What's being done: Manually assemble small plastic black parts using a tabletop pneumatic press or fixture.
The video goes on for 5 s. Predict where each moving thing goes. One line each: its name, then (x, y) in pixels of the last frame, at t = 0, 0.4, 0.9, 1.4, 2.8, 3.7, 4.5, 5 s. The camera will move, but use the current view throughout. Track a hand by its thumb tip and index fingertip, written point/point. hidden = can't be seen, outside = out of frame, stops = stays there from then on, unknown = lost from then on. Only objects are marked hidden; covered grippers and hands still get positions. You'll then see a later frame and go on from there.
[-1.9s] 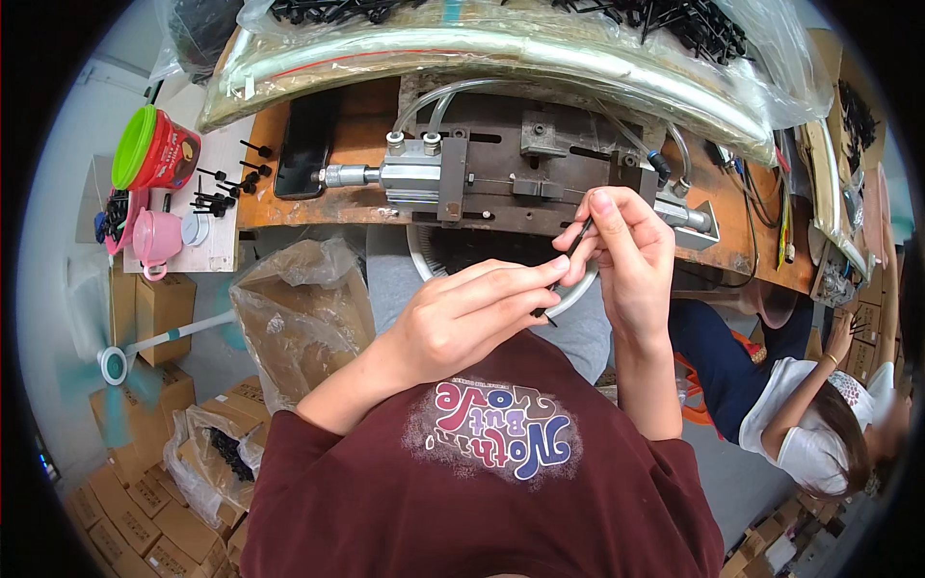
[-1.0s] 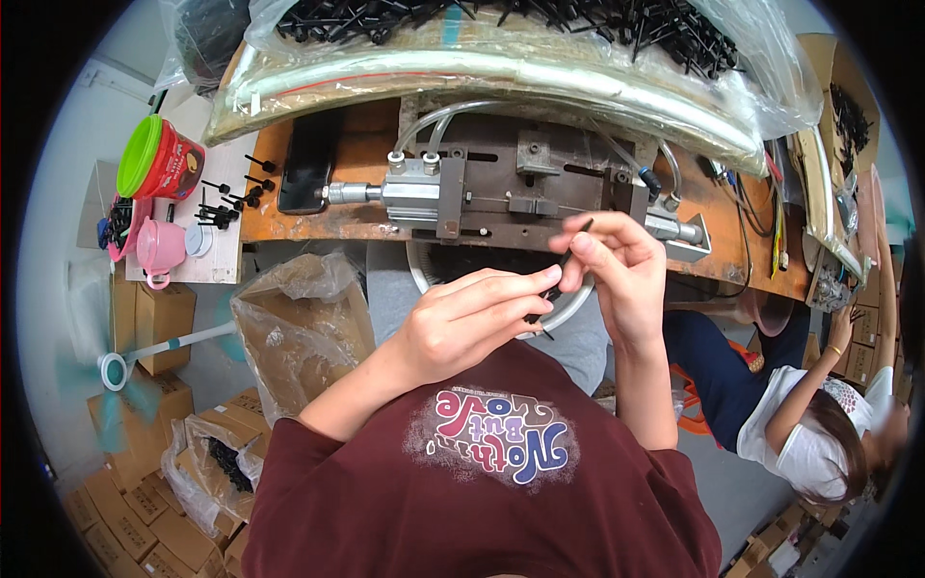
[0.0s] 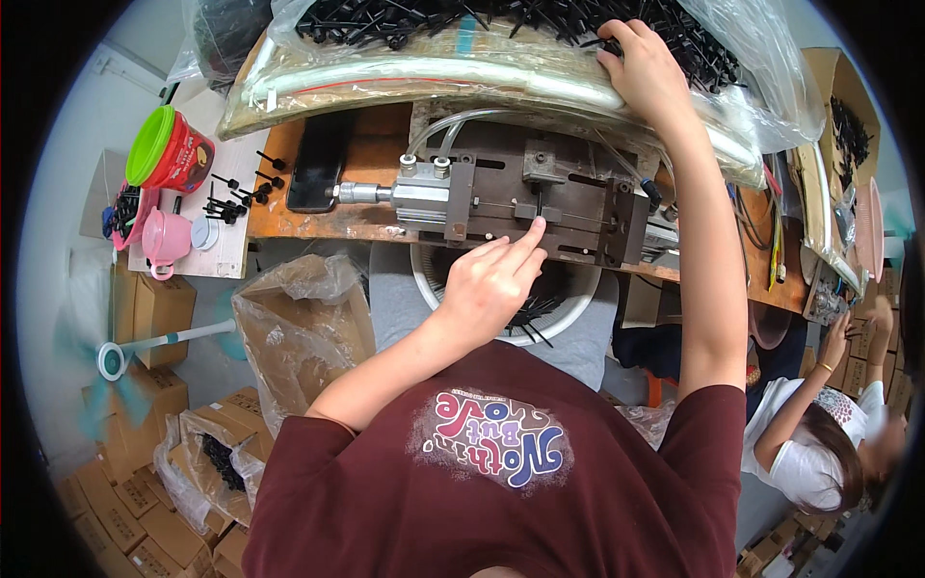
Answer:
black plastic wand: (608, 45) (611, 62) (577, 184) (539, 205) hidden hidden hidden hidden
black plastic wand: hidden hidden (605, 57) (599, 58) (532, 231) hidden hidden hidden
black plastic wand: hidden hidden hidden hidden (546, 17) (539, 203) hidden hidden
black plastic wand: hidden hidden hidden hidden hidden (643, 69) (591, 110) (534, 208)
black plastic wand: hidden hidden hidden hidden hidden hidden (628, 80) (613, 54)
left hand: (532, 274)/(532, 258) (529, 272)/(533, 254) (553, 244)/(570, 211) (527, 269)/(532, 255) (530, 7)/outside (528, 267)/(533, 252) (582, 167)/(592, 133) (533, 283)/(530, 260)
right hand: (609, 49)/(604, 33) (623, 71)/(621, 59) (572, 166)/(570, 180) (606, 71)/(600, 56) (563, 215)/(580, 197) (624, 57)/(618, 44) (647, 52)/(633, 46) (645, 60)/(642, 48)

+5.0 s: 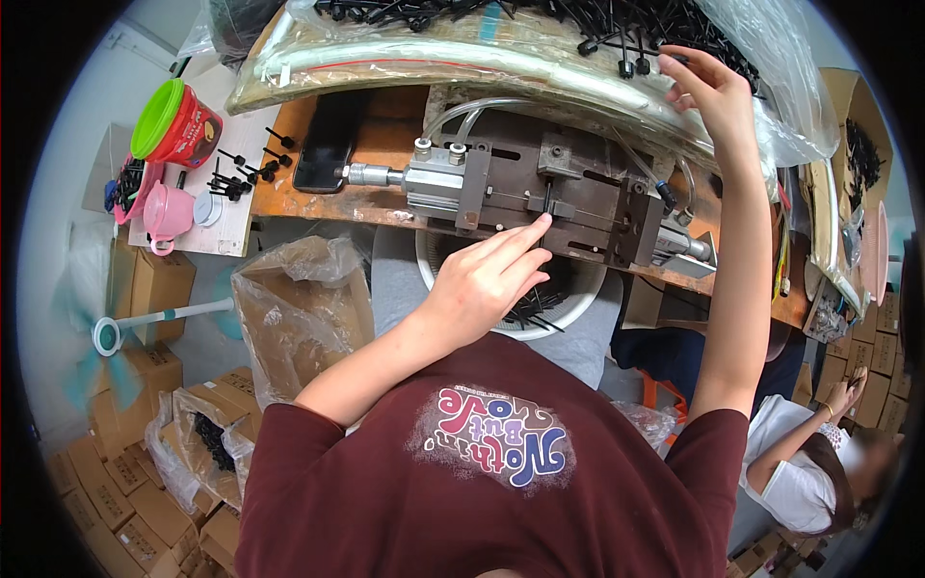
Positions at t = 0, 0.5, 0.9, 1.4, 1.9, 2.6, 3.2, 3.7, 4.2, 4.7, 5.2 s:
black plastic wand: (548, 202) (555, 195) (547, 234) hidden hidden hidden hidden hidden hidden hidden hidden
black plastic wand: hidden (670, 108) (578, 251) (555, 195) hidden hidden hidden hidden hidden hidden hidden
black plastic wand: hidden (615, 53) (615, 53) (619, 57) (556, 201) hidden hidden hidden hidden hidden hidden
black plastic wand: (640, 55) (640, 55) (640, 55) (640, 55) (643, 48) (598, 194) (551, 193) hidden hidden hidden hidden
black plastic wand: hidden hidden hidden hidden (617, 51) (617, 51) (613, 56) (583, 174) (572, 217) (558, 234) (551, 197)
left hand: (542, 278)/(541, 255) (539, 271)/(542, 250) (579, 104)/(578, 83) (601, 76)/(602, 61) (544, 279)/(545, 258) (567, 233)/(563, 200) (614, 66)/(610, 54) (563, 241)/(575, 211) (548, 296)/(554, 273) (539, 301)/(545, 277) (534, 271)/(541, 253)
right hand: (670, 63)/(667, 51) (665, 135)/(664, 112) (568, 270)/(579, 253) (540, 265)/(547, 248) (639, 67)/(647, 51) (583, 247)/(593, 228) (541, 264)/(549, 252) (631, 26)/(648, 13) outside outside (639, 30)/outside

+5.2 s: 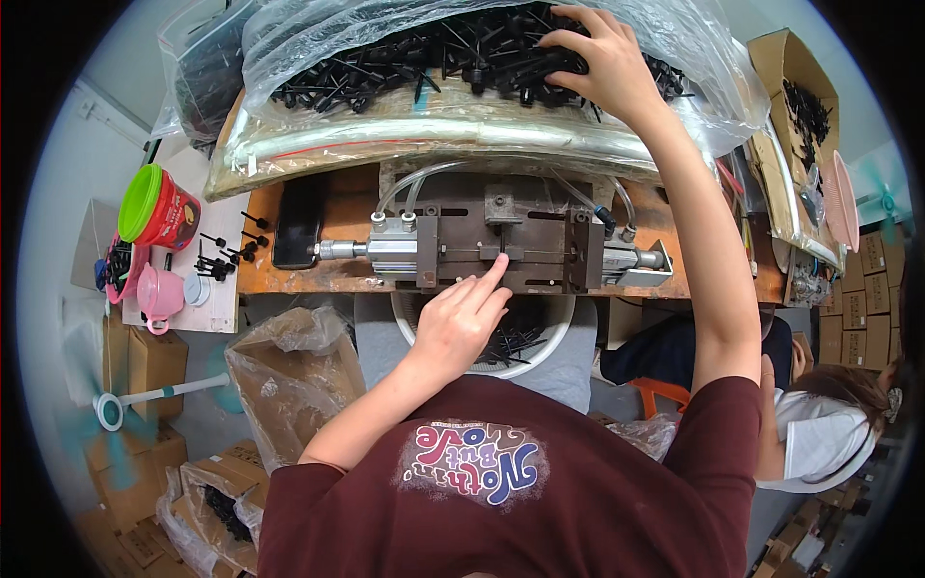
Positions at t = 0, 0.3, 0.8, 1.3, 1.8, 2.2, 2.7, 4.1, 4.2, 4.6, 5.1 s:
black plastic wand: hidden hidden (540, 198) (527, 191) (507, 261) (500, 249) (501, 240) hidden hidden hidden hidden
black plastic wand: hidden hidden hidden hidden (551, 301) (571, 270) (558, 264) (506, 241) (499, 246) (505, 239) hidden
black plastic wand: hidden hidden hidden hidden hidden hidden hidden hidden hidden (563, 103) (510, 231)
left hand: (498, 312)/(500, 296) (497, 307)/(500, 291) (531, 288)/(516, 242) (522, 252)/(528, 221) (481, 283)/(493, 247) (495, 315)/(498, 296) (497, 309)/(501, 288) (503, 314)/(504, 293) (502, 314)/(502, 295) (501, 310)/(501, 292) (510, 291)/(516, 261)
right hand: (556, 67)/(552, 36) (573, 79)/(581, 63) (552, 222)/(557, 244) (539, 235)/(536, 248) (572, 346)/(564, 305) (581, 324)/(591, 285) (552, 308)/(560, 282) (551, 75)/(552, 72) (553, 79)/(551, 77) (568, 91)/(573, 79) (536, 200)/(535, 183)

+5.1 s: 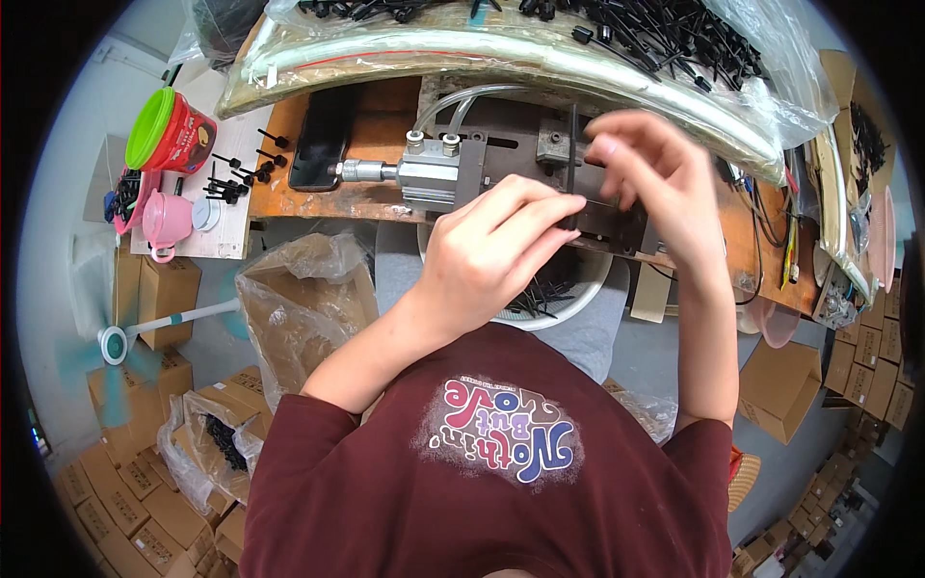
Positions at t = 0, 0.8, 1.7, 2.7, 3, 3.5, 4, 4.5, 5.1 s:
black plastic wand: hidden hidden hidden (601, 174) (601, 186) (600, 185) (547, 209) (549, 190) hidden
black plastic wand: hidden hidden hidden hidden hidden (514, 186) (503, 200) (519, 190) (546, 194)
left hand: (559, 239)/(574, 206) (568, 239)/(560, 233) (542, 338)/(551, 305) (534, 192)/(566, 154) (529, 197)/(562, 164) (507, 194)/(518, 157) (505, 218)/(513, 181) (513, 254)/(524, 224) (529, 265)/(539, 242)
right hand: (605, 142)/(604, 124) (672, 60)/(665, 39) (670, 12)/(674, 13) (585, 166)/(564, 184) (585, 183)/(567, 191) (595, 199)/(591, 182) (553, 253)/(572, 227) (546, 268)/(546, 247) (565, 264)/(573, 244)

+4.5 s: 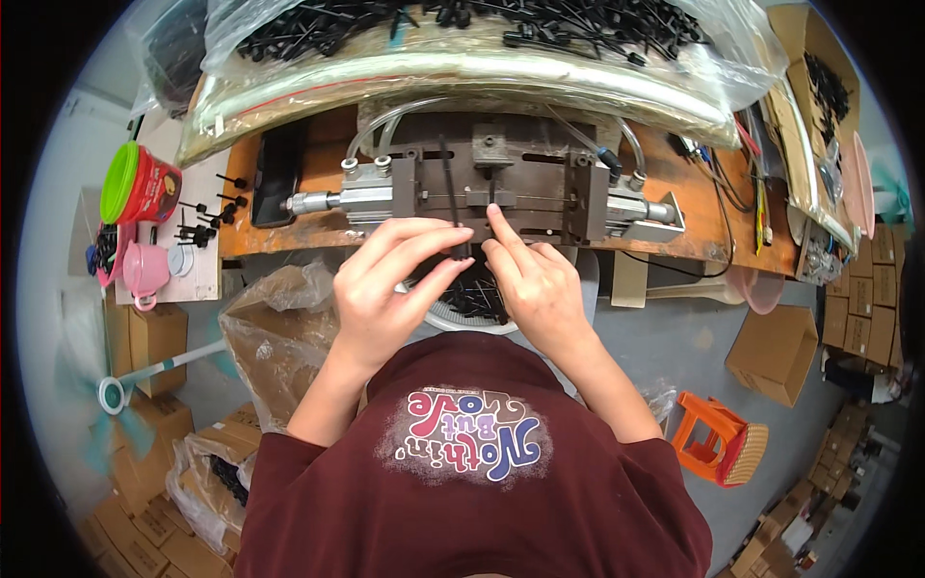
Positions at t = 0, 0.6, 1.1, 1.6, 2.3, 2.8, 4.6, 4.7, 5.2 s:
black plastic wand: (452, 199) (487, 198) (493, 188) hidden hidden hidden hidden hidden hidden
black plastic wand: hidden (519, 235) (536, 247) (533, 221) (570, 252) (575, 276) (566, 275) (566, 275) (565, 265)
left hand: (457, 261)/(459, 231) (481, 269)/(486, 246) (487, 259)/(493, 237) (517, 272)/(532, 237) (548, 311)/(564, 280) (544, 330)/(564, 304) (537, 331)/(550, 301) (536, 331)/(549, 301) (528, 326)/(540, 296)
right hand: (500, 270)/(496, 250) (514, 263)/(519, 243) (526, 286)/(535, 263) (525, 291)/(540, 262) (603, 213)/(580, 210) (610, 217)/(578, 215) (608, 218)/(577, 232) (606, 221)/(575, 232) (582, 230)/(580, 214)

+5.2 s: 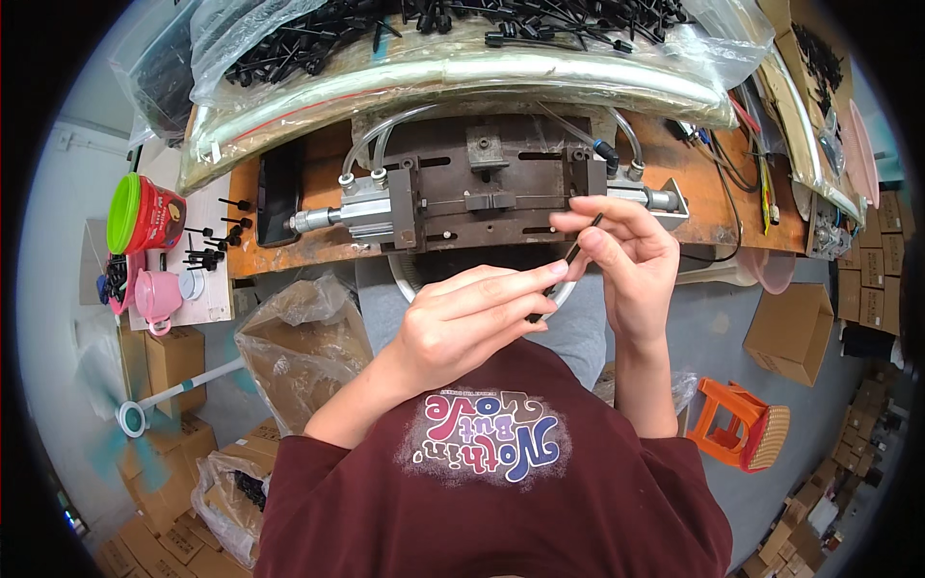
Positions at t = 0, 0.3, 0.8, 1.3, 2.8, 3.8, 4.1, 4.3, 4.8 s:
black plastic wand: (568, 263) (552, 274) (550, 252) (492, 190) hidden hidden hidden hidden hidden
black plastic wand: hidden hidden (610, 39) (596, 26) (490, 188) hidden hidden hidden hidden
black plastic wand: hidden hidden hidden hidden hidden (493, 190) (491, 192) (488, 213) hidden
black plastic wand: hidden hidden hidden hidden (653, 25) (613, 215) (560, 249) (538, 266) (494, 191)
black plastic wand: hidden hidden hidden hidden hidden (602, 158) (609, 181) (585, 190) (595, 211)
left hand: (536, 327)/(544, 297) (534, 318)/(539, 290) (527, 310)/(532, 281) (499, 266)/(495, 247) (502, 261)/(499, 242) (497, 262)/(499, 242) (507, 276)/(509, 235) (528, 301)/(531, 253) (499, 262)/(497, 244)
right hand: (581, 227)/(579, 210) (573, 220)/(570, 204) (565, 208)/(554, 204) (600, 37)/(593, 6) (620, 34)/(616, 20) (592, 196)/(584, 166) (583, 228)/(571, 195) (559, 246)/(547, 206) (587, 219)/(586, 194)

